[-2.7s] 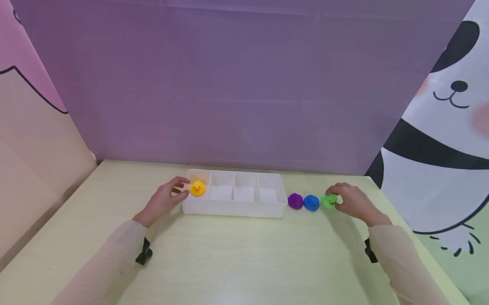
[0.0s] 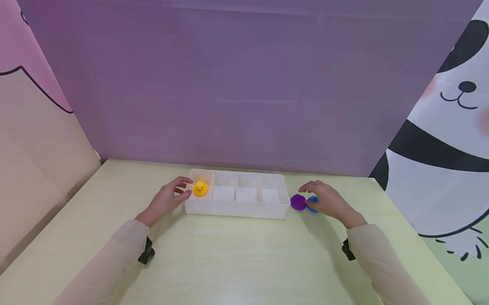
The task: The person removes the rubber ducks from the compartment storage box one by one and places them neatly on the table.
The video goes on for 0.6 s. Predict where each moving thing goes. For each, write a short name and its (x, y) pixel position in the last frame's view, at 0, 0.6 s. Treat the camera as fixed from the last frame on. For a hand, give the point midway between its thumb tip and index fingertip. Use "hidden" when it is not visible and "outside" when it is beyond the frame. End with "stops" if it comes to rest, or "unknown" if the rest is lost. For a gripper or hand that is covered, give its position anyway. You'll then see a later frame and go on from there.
right hand: (311, 195) (290, 188)

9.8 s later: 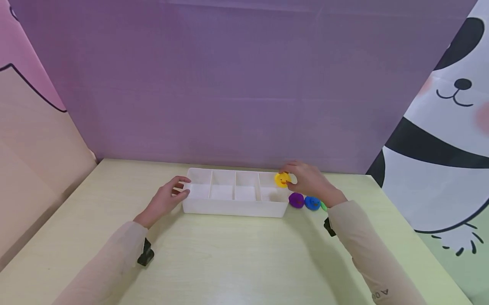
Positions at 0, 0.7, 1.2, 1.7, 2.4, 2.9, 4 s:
yellow rubber duck: (283, 180) (308, 185) (326, 192) (340, 194) (346, 203) stops
right hand: (291, 180) (316, 185) (334, 191) (348, 193) (353, 203) stops

